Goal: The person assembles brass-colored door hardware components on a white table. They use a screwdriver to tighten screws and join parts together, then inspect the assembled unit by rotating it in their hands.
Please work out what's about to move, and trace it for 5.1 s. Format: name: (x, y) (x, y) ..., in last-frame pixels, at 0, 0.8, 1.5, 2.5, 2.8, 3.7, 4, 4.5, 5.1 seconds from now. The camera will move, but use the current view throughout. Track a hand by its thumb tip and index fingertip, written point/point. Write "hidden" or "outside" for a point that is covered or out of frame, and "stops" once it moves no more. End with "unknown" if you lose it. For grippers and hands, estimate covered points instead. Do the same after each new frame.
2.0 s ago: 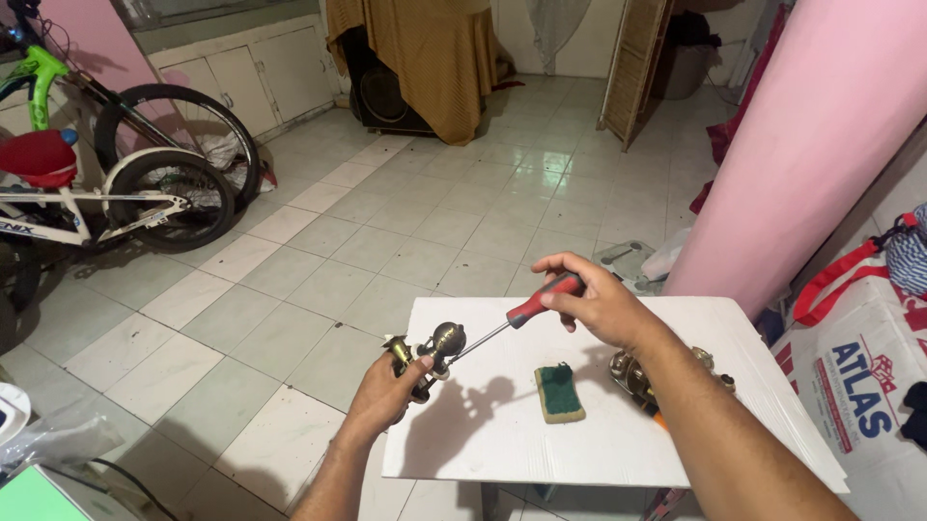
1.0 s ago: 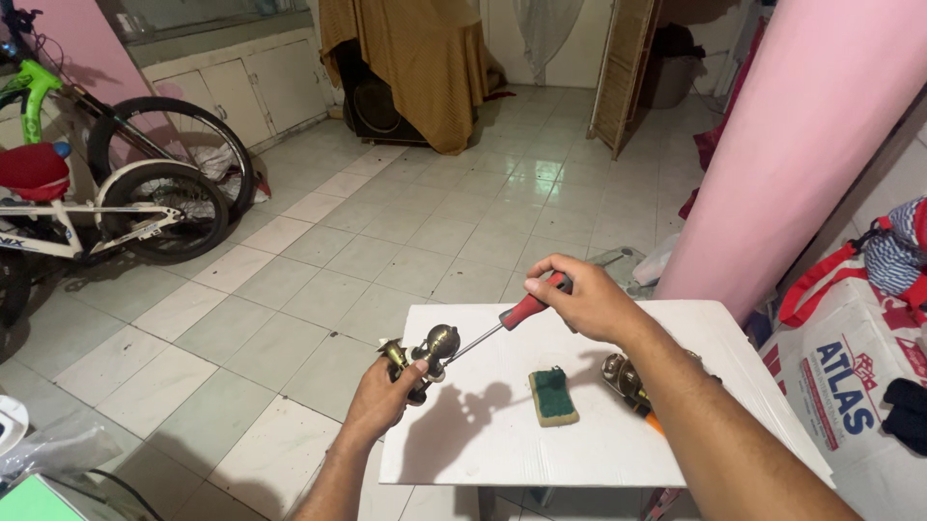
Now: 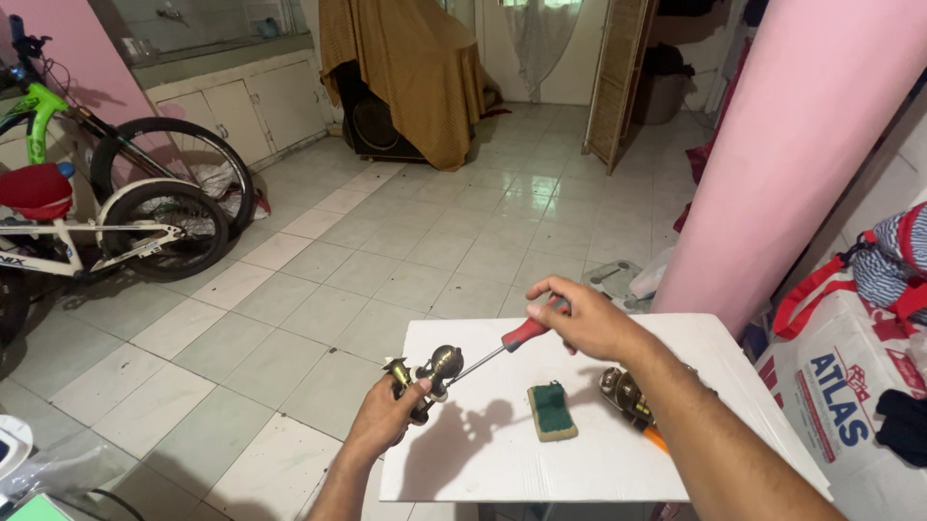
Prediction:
antique brass doorknob assembly: (424, 381) (428, 383) (427, 388) (404, 393) (382, 383) (378, 372) (379, 374) (379, 370) (399, 385)
red-handled screwdriver: (513, 340) (515, 342) (512, 347) (495, 362) (477, 355) (474, 346) (470, 344) (468, 336) (486, 350)
left hand: (429, 378)/(419, 386) (430, 382)/(420, 391) (428, 385)/(419, 400) (404, 391)/(396, 406) (384, 384)/(376, 398) (382, 372)/(373, 393) (384, 375)/(373, 392) (386, 373)/(371, 389) (406, 384)/(393, 391)
right hand: (531, 315)/(530, 301) (536, 315)/(533, 302) (524, 310)/(531, 306) (520, 343)/(517, 336) (501, 330)/(503, 333) (501, 332)/(498, 320) (493, 331)/(491, 308) (490, 321)/(489, 300) (507, 332)/(510, 317)

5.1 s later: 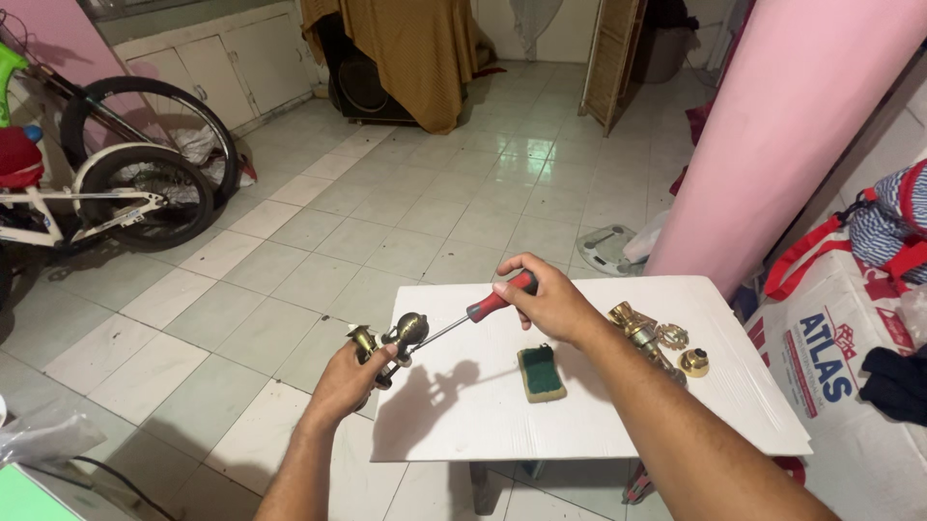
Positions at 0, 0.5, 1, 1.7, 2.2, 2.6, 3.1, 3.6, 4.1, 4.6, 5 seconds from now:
antique brass doorknob assembly: (390, 347) (394, 347) (396, 347) (435, 343) (443, 348) (446, 348) (444, 346) (459, 345) (461, 335) (463, 335) (468, 329)
red-handled screwdriver: (477, 311) (474, 312) (479, 313) (554, 348) (571, 367) (555, 362) hidden hidden hidden hidden hidden
left hand: (395, 346)/(384, 354) (399, 347)/(385, 355) (403, 349)/(389, 357) (443, 335)/(446, 354) (459, 344)/(464, 358) (462, 346)/(463, 359) (450, 341)/(450, 357) (476, 382)/(466, 365) (479, 361)/(473, 351) (479, 363)/(465, 342) (479, 357)/(471, 351)
right hand: (498, 292)/(501, 278) (491, 296)/(493, 274) (500, 292)/(501, 279) (572, 365)/(569, 354) (580, 393)/(585, 373) (545, 368)/(549, 361) (469, 338)/(466, 335) (483, 329)/(482, 333) (492, 322)/(486, 318) stops

